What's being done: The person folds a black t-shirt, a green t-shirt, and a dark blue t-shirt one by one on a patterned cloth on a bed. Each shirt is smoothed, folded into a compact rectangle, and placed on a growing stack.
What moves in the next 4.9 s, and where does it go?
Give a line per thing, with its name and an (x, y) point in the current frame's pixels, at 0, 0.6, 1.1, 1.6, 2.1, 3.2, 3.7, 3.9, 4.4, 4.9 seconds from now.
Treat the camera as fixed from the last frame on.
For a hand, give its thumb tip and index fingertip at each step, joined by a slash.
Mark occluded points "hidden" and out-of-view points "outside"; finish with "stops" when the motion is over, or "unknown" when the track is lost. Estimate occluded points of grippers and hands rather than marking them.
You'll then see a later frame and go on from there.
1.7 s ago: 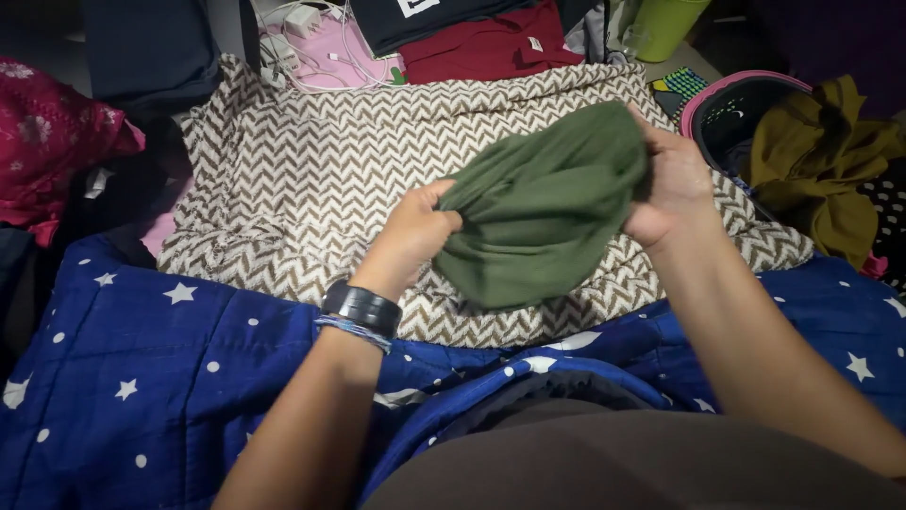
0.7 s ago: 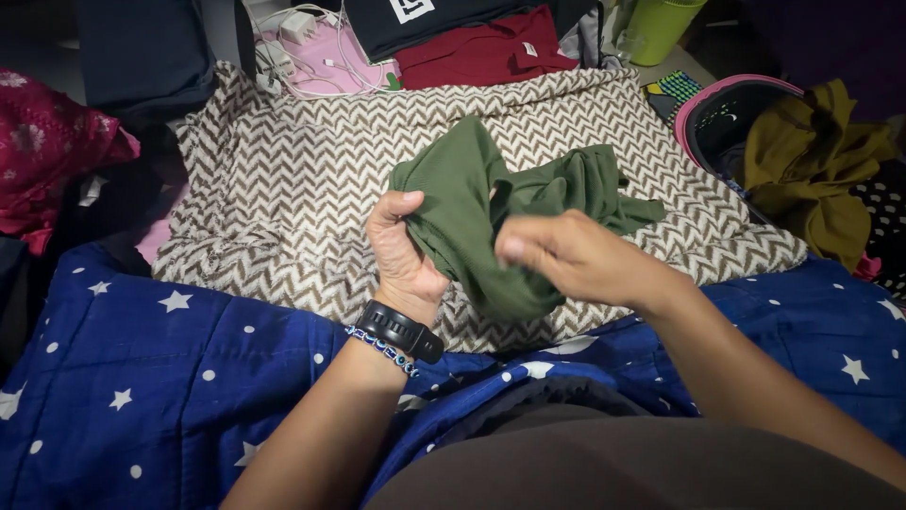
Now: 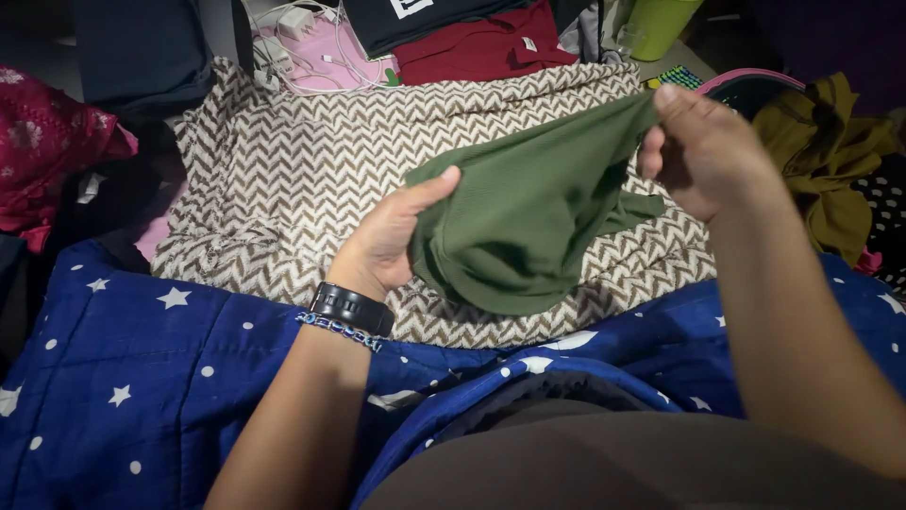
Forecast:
green t-shirt: (521, 215) (542, 214) (488, 209) (508, 228) (537, 167) (497, 193) (486, 174) (478, 179) (463, 221) (466, 249)
left hand: (452, 169)/(487, 173) (495, 218)/(509, 204) (404, 174)/(450, 165) (470, 192)/(495, 184) (397, 150)/(419, 152) (435, 178)/(473, 165) (304, 155)/(356, 117) (270, 159)/(308, 125) (321, 168)/(393, 137) (434, 156)/(459, 169)
right hand: (660, 90)/(648, 112) (663, 87)/(628, 105) (540, 164)/(520, 180) (562, 177)/(555, 162) (740, 63)/(763, 24) (536, 173)/(528, 147) (650, 128)/(642, 153) (636, 150)/(627, 171) (557, 166)/(522, 163) (499, 241)/(513, 153)

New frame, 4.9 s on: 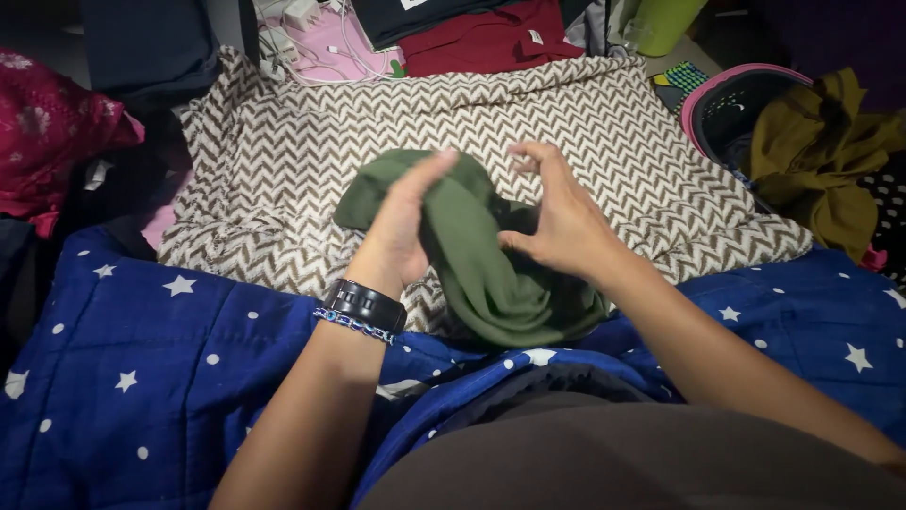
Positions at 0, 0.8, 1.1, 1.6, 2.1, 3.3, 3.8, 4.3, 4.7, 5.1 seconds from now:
green t-shirt: (470, 248) (586, 143) (513, 207) (524, 217) (539, 169) (533, 169) (536, 176) (522, 211) (531, 200) (532, 200)
left hand: (439, 154)/(464, 166) (325, 128)/(349, 91) (378, 166)/(373, 153) (482, 232)/(478, 235) (359, 145)/(389, 142) (526, 186)/(501, 118) (407, 144)/(394, 131) (441, 194)/(448, 184) (542, 244)/(550, 214) (473, 139)/(476, 150)
right hand: (504, 239)/(519, 151) (753, 8)/(698, 5) (680, 92)/(641, 89) (585, 212)/(572, 166) (692, 78)/(673, 51) (599, 92)/(561, 99) (756, 21)/(717, 42) (633, 156)/(637, 122) (613, 230)/(608, 191) (676, 129)/(674, 139)

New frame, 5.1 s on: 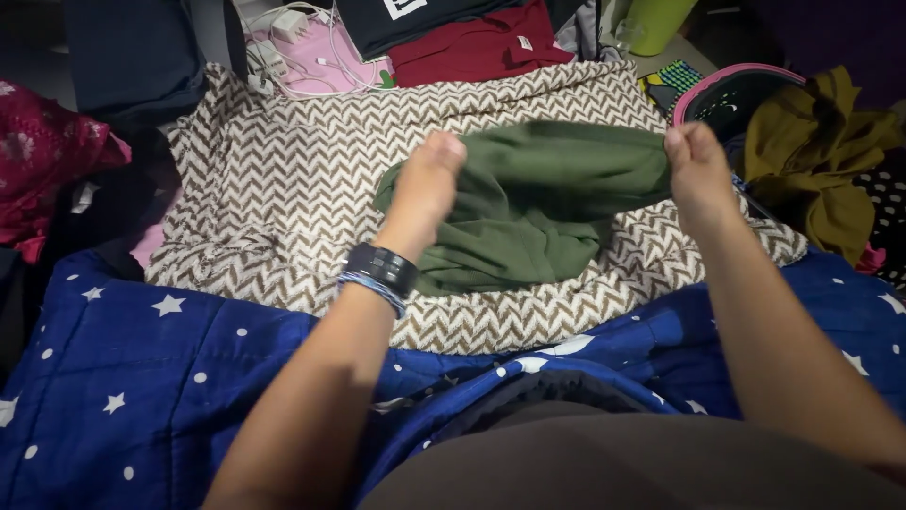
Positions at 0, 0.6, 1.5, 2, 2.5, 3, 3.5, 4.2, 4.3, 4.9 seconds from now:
green t-shirt: (521, 201) (496, 195) (478, 188) (471, 187) (479, 192) (486, 213) (498, 185) (580, 219) (580, 220) (539, 220)
left hand: (458, 142)/(462, 153) (393, 159)/(354, 132) (247, 166)/(254, 151) (197, 145)/(213, 129) (201, 164)/(186, 138) (333, 153)/(336, 134) (587, 232)/(617, 189) (462, 220)/(432, 185) (488, 252)/(470, 226) (411, 154)/(402, 136)
right hand: (663, 127)/(661, 137) (653, 137)/(635, 74) (689, 108)/(681, 106) (743, 134)/(723, 121) (785, 136)/(775, 119) (679, 151)/(683, 130) (694, 132)/(673, 108) (866, 154)/(855, 141) (869, 149)/(845, 136) (777, 197)/(764, 159)

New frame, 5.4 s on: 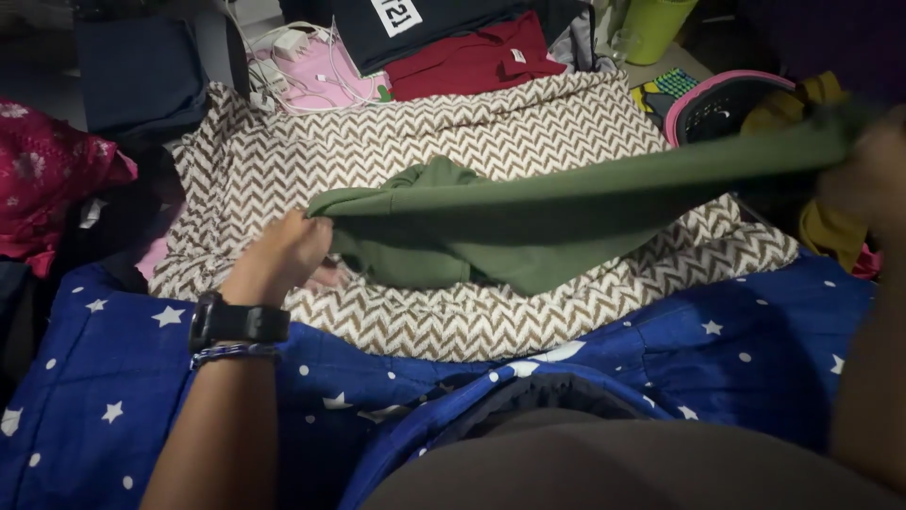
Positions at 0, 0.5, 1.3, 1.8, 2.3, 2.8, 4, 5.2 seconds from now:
green t-shirt: (531, 224) (461, 63) (508, 178) (513, 193) (550, 194) (550, 216) (545, 194) (478, 170)
left hand: (326, 214)/(339, 232) (269, 8)/(297, 10) (390, 286)/(398, 255) (344, 148)/(340, 161) (453, 200)/(462, 184) (451, 203)/(435, 188) (401, 84)/(394, 68) (280, 222)/(278, 201)
right hand: (821, 181)/(815, 171) outside (707, 204)/(679, 181) (533, 282)/(514, 259) (501, 253)/(487, 248) (542, 213)/(507, 219) (528, 224)/(505, 219) (681, 239)/(680, 213)

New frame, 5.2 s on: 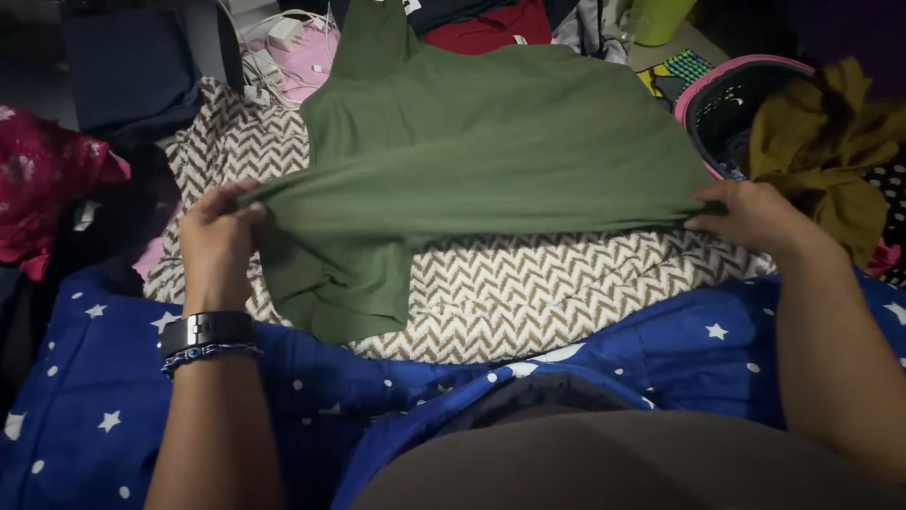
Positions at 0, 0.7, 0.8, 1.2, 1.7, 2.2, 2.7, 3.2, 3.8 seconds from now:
green t-shirt: (481, 159) (507, 184) (508, 185) (502, 142) (503, 141) (503, 140) (505, 150) (510, 141) (514, 167)
left hand: (269, 217)/(268, 194) (358, 324)/(388, 288) (358, 339)/(386, 312) (291, 163)/(292, 106) (325, 220)/(302, 230) (288, 185)/(279, 192) (267, 217)/(283, 216) (242, 209)/(263, 207) (343, 179)/(348, 152)
right hand: (697, 233)/(697, 204) (809, 212)/(785, 197) (803, 226)/(774, 217) (789, 151)/(770, 152) (754, 159)/(732, 142) (732, 159)/(740, 126) (745, 187)/(732, 167) (772, 186)/(758, 157) (700, 205)/(694, 187)

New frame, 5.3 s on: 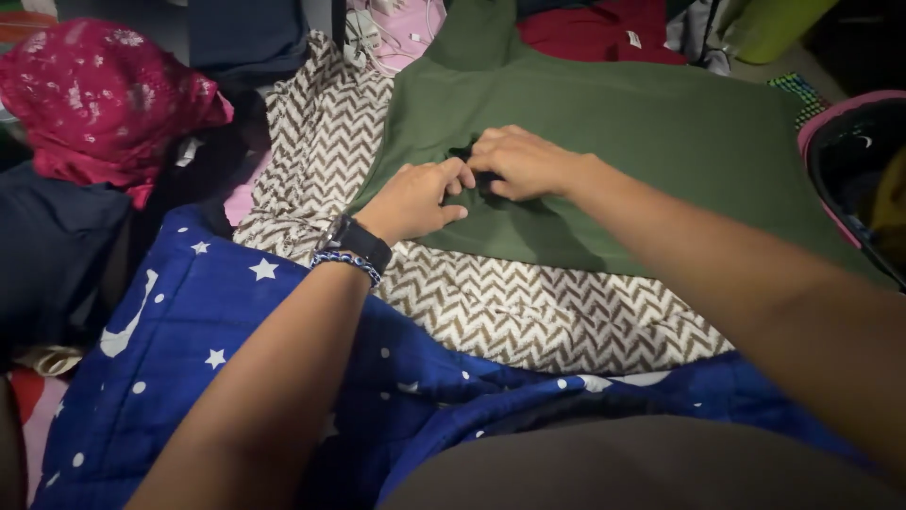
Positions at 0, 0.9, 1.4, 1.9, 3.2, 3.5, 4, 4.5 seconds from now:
left hand: (460, 216)/(464, 183) (427, 102)/(406, 103) (431, 94)/(432, 73) (408, 192)/(417, 179) (399, 178)/(397, 172) (404, 152)/(397, 147) (443, 174)/(444, 151) (407, 129)/(399, 107)
right hand: (494, 188)/(476, 178) (523, 123)/(537, 118) (531, 120)/(536, 102) (553, 228)/(529, 222) (544, 201)/(516, 194) (538, 212)/(502, 173) (750, 219)/(724, 196) (838, 195)/(843, 181)

